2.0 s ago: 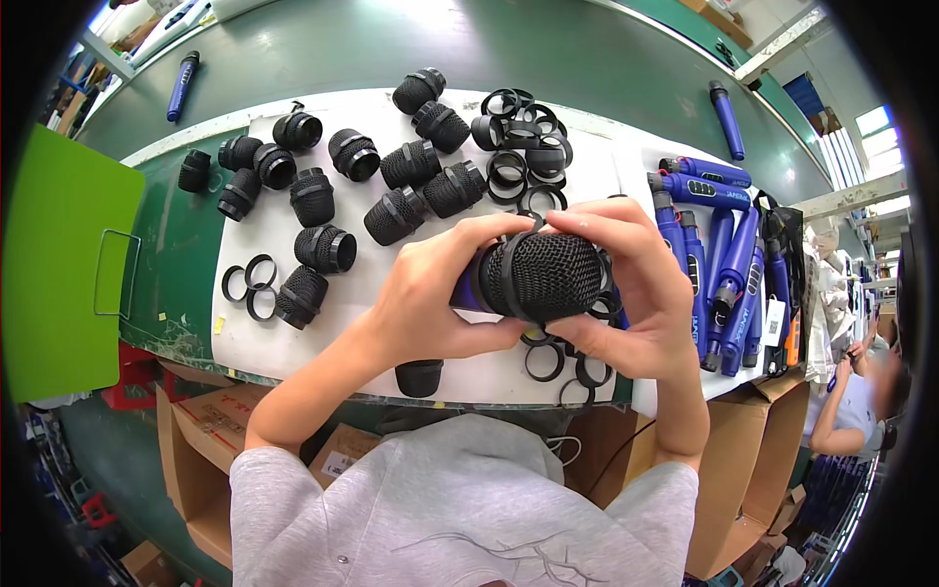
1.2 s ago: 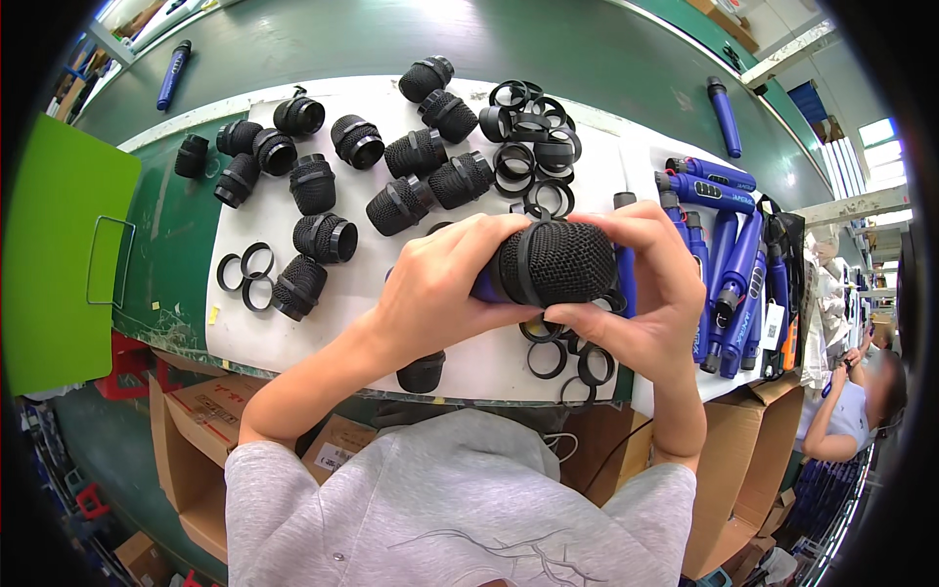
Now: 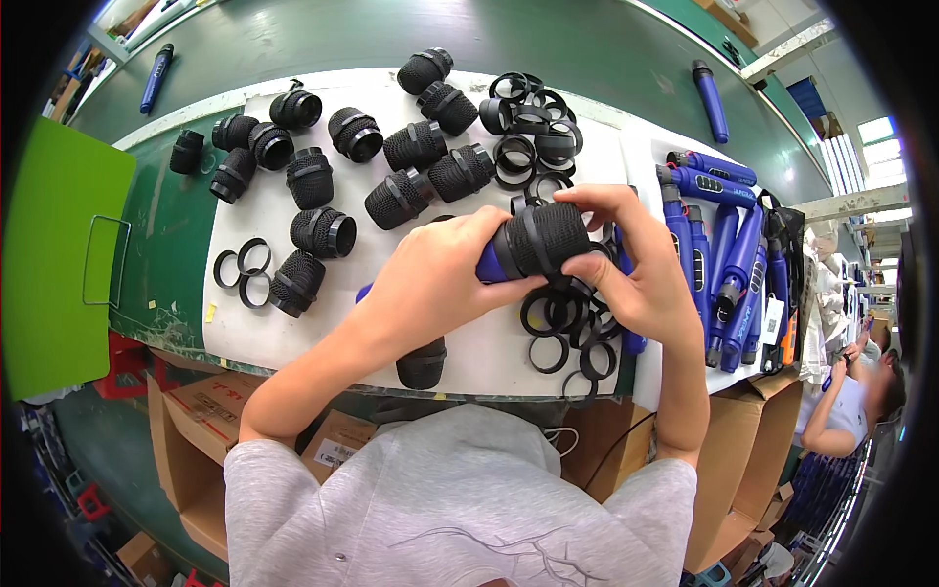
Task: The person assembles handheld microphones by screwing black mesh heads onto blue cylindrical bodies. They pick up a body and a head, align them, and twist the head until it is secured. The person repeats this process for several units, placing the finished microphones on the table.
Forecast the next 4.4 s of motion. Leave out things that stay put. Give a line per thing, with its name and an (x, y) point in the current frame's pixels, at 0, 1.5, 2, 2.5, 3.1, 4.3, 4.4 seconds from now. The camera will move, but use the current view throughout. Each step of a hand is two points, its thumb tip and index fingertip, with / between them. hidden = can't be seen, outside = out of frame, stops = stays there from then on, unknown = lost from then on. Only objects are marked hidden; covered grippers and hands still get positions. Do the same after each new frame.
blue microphone body: (437, 279) (424, 275) (421, 277) (420, 275) (420, 283) (413, 276) (413, 276)
left hand: (528, 284)/(506, 232) (518, 273)/(498, 218) (500, 272)/(490, 219) (501, 273)/(492, 221) (509, 282)/(496, 235) (486, 274)/(483, 227) (486, 274)/(483, 227)
right hand: (562, 264)/(567, 200) (546, 256)/(556, 196) (539, 254)/(557, 203) (536, 248)/(564, 222) (546, 264)/(543, 206) (536, 250)/(540, 211) (536, 249)/(540, 211)

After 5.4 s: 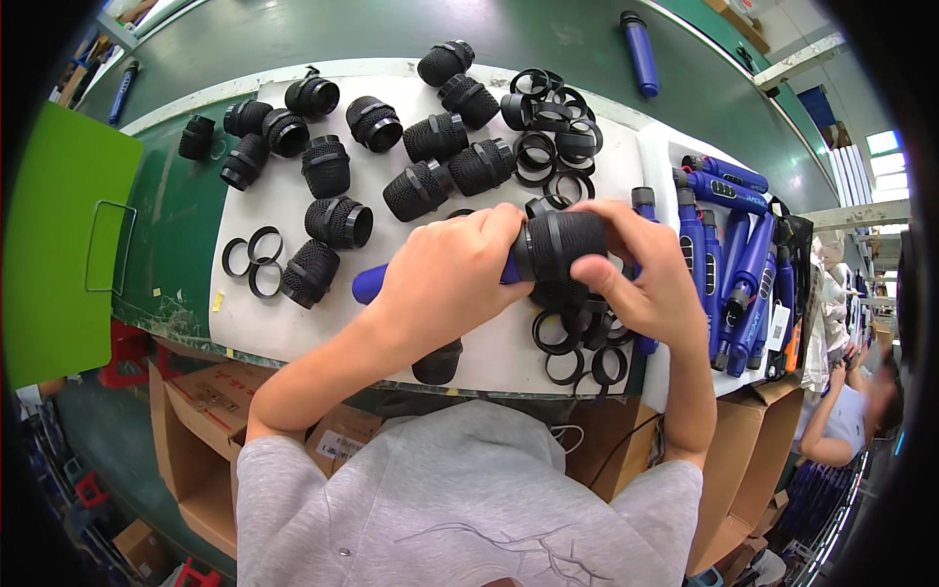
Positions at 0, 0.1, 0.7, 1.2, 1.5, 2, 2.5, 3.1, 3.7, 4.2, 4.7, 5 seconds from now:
blue microphone body: (440, 273) (437, 271) (503, 287) (507, 291) (527, 251) (515, 233) (547, 287) (699, 345) (643, 165) (639, 225) (622, 182) (625, 135)
black mesh microphone head: (565, 245) (563, 248) (570, 287) (637, 296) (644, 237) (612, 214) (697, 259) (896, 252) (792, 117) (809, 161) (765, 119) (714, 87)
left hand: (515, 276)/(512, 229) (516, 273)/(513, 227) (535, 315)/(527, 264) (503, 336)/(500, 289) (528, 293)/(522, 248) (522, 270)/(503, 240) (553, 344)/(543, 309) (766, 361)/(737, 317) (718, 192)/(675, 185) (703, 264)/(678, 234) (697, 210)/(671, 182) (678, 154)/(661, 125)
right hand: (568, 263)/(577, 216) (563, 261)/(581, 220) (536, 311)/(571, 229) (630, 290)/(640, 235) (648, 213)/(648, 206) (637, 193)/(634, 193) (708, 231)/(683, 169) unknown

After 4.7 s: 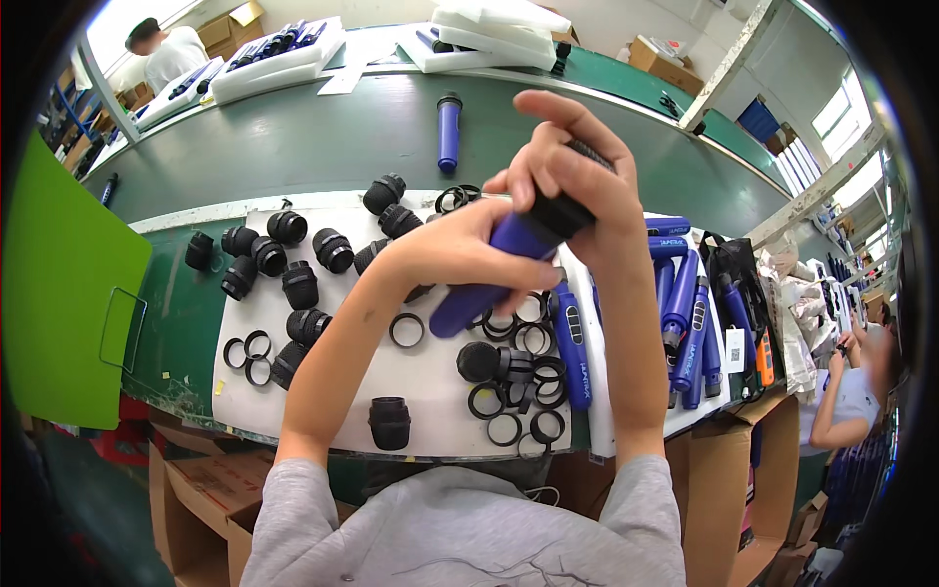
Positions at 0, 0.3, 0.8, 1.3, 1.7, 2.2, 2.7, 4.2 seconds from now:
blue microphone body: (491, 273) (504, 233) (487, 291) (495, 255) (492, 291) (492, 252) (501, 253) (496, 246)
black mesh microphone head: (569, 188) (550, 174) (550, 197) (547, 187) (565, 197) (548, 179) (553, 185) (552, 154)
left hand: (553, 277)/(537, 261) (547, 236)/(535, 215) (557, 262)/(534, 277) (563, 243)/(544, 218) (559, 273)/(534, 282) (553, 244)/(540, 230) (557, 245)/(544, 216) (562, 204)/(536, 198)
right hand: (546, 155)/(512, 107) (528, 125)/(523, 94) (532, 154)/(490, 110) (533, 126)/(520, 106) (548, 161)/(495, 107) (528, 135)/(514, 104) (531, 132)/(525, 104) (565, 108)/(542, 107)

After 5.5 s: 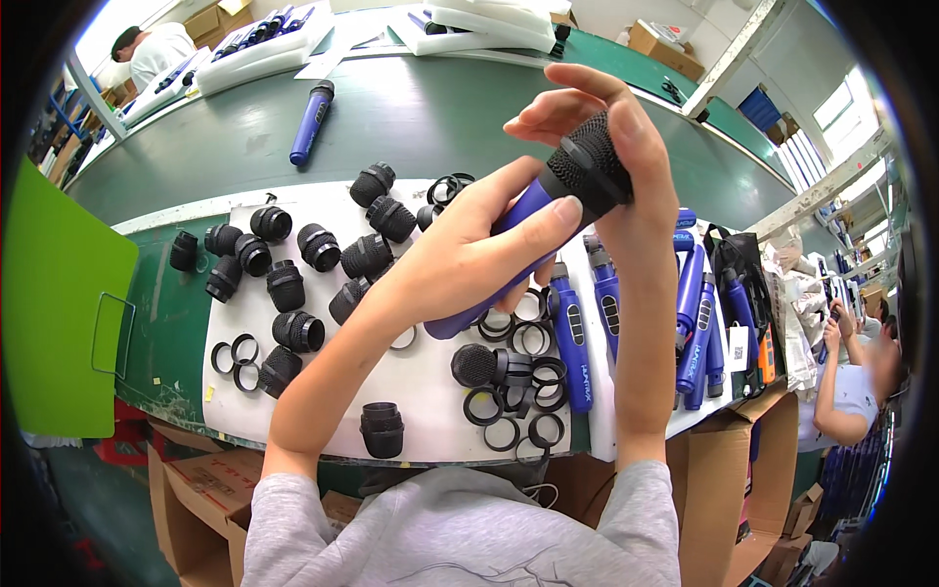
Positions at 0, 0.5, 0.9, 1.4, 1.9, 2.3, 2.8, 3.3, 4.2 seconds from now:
blue microphone body: (496, 257) (534, 271) (560, 258) (539, 298) (535, 245) (505, 243) (495, 248) (458, 259) (530, 223)
black mesh microphone head: (594, 164) (601, 166) (604, 169) (608, 170) (586, 138) (571, 142) (565, 142) (589, 145) (578, 123)
left hand: (575, 203)/(563, 209) (568, 201)/(571, 206) (584, 254)/(564, 257) (595, 269)/(560, 288) (565, 183)/(559, 195) (559, 181)/(550, 164) (553, 176)/(554, 165) (581, 246)/(545, 266) (567, 206)/(539, 198)
right hand: (622, 103)/(549, 70) (622, 90)/(540, 79) (624, 104)/(554, 78) (620, 106)/(569, 77) (613, 83)/(544, 77) (590, 86)/(547, 97) (579, 88)/(541, 105) (608, 104)/(567, 99) (600, 84)/(543, 75)

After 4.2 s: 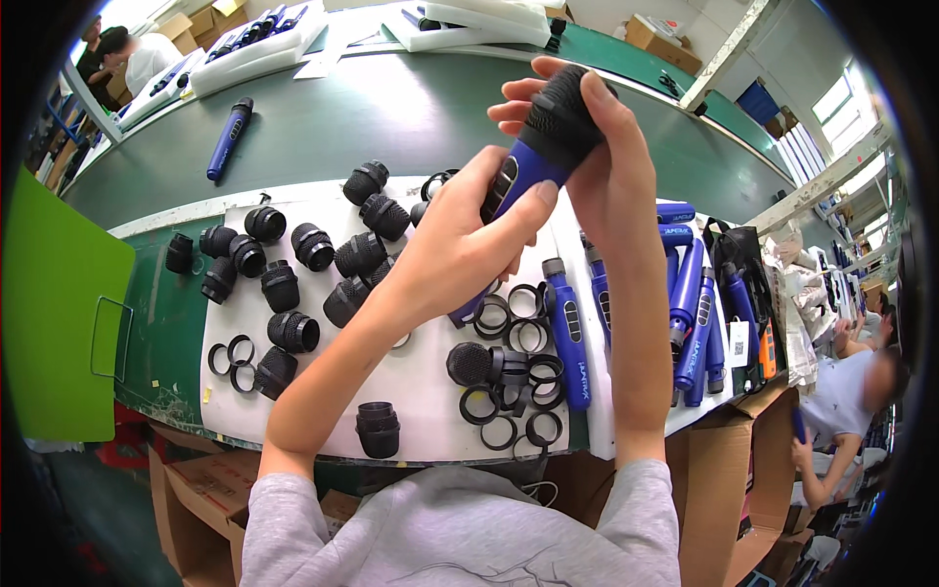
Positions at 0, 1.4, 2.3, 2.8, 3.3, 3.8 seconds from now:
blue microphone body: (502, 220) (366, 157) (522, 124) (509, 125) (488, 148) (488, 148)
black mesh microphone head: (568, 114) (324, 71) (519, 92) (508, 97) (490, 106) (490, 106)
left hand: (560, 201)/(531, 193) (407, 78)/(410, 92) (338, 73)/(361, 71) (345, 75)/(370, 69) (341, 71)/(382, 61) (370, 77)/(408, 75)
right hand: (591, 74)/(534, 67) (440, 198)/(468, 176) (520, 140)/(546, 150) (525, 145)/(547, 143) (536, 265)/(558, 241) (550, 294)/(569, 273)

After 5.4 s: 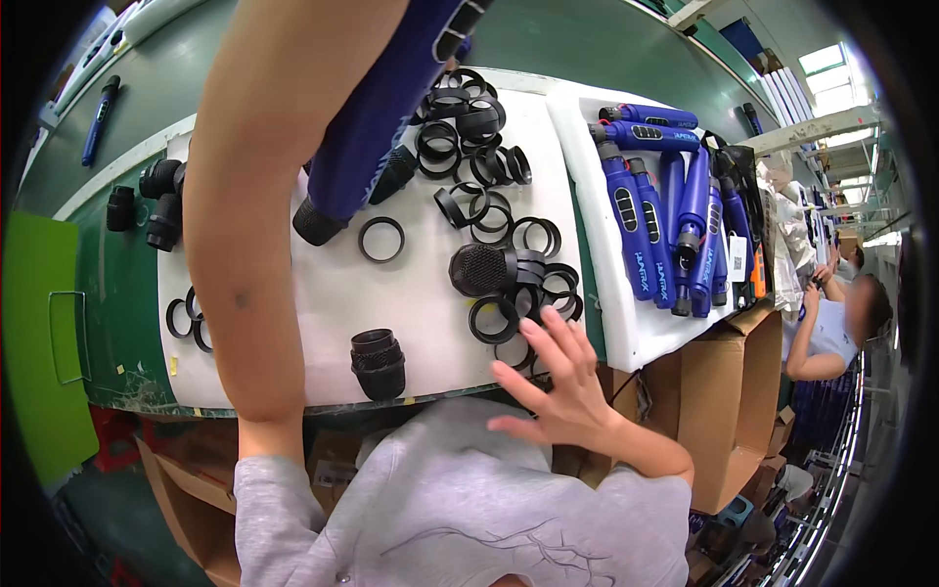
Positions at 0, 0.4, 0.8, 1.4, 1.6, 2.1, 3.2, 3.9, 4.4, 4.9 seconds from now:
blue microphone body: (389, 103) (422, 103) (431, 103) (346, 83) (338, 81) (384, 84) (230, 48) (234, 57) (259, 53) (295, 40)
black mesh microphone head: (379, 364) (379, 364) (379, 364) (379, 364) (379, 364) (376, 353) (390, 246) stops
black mesh microphone head: (483, 270) (471, 252) stops
bunch of black plastic rings: (531, 301) (549, 255) (544, 185) (531, 172) stops
black plastic ring: hidden hidden (574, 312) (571, 300) (547, 247) (537, 249) stops
black plastic ring: hidden hidden hidden hidden hidden hidden (405, 58) (452, 25) (448, 55) (459, 48)
right hand: (503, 408)/(507, 356) (534, 303)/(503, 270) (523, 245)/(506, 199) (573, 321)/(582, 286) (565, 271)/(570, 238) (414, 375)/(363, 356) (407, 68)/(417, 43) (434, 41)/(440, 26) (445, 51)/(456, 40) (454, 69)/(466, 42)

